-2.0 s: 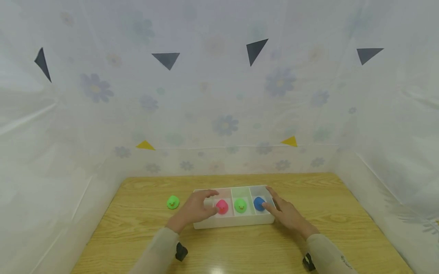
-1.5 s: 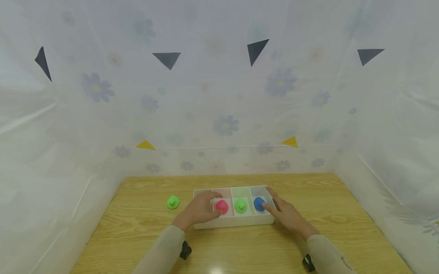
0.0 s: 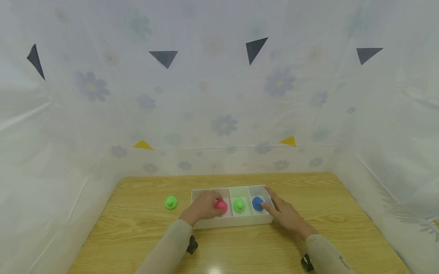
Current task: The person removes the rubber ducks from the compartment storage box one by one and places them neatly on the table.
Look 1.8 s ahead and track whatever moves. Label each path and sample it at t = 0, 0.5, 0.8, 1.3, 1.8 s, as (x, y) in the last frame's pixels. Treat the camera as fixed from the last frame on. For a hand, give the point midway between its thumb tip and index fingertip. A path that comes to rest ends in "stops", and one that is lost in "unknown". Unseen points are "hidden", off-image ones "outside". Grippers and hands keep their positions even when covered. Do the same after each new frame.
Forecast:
pink rubber duck: (221, 207) (221, 205) (219, 200) (214, 194) (203, 191)
left hand: (224, 209) (224, 205) (222, 202) (218, 195) (207, 192)

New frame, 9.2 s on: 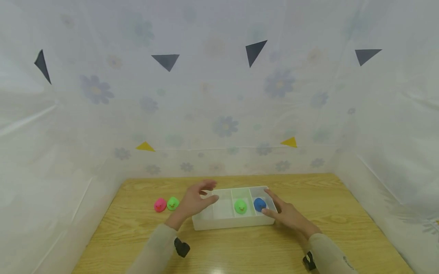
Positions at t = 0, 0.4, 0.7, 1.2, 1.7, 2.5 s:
left hand: (219, 190) (228, 193) (232, 195) (239, 200) (242, 203) (244, 206)

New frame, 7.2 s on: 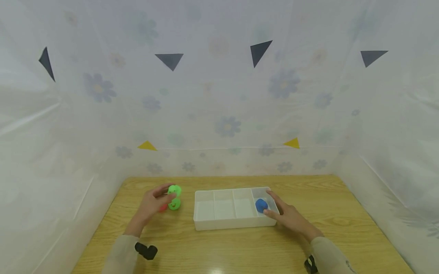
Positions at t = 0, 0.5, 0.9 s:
green rubber duck: (174, 191) (163, 192) (157, 195)
left hand: (177, 190) (165, 190) (159, 192)

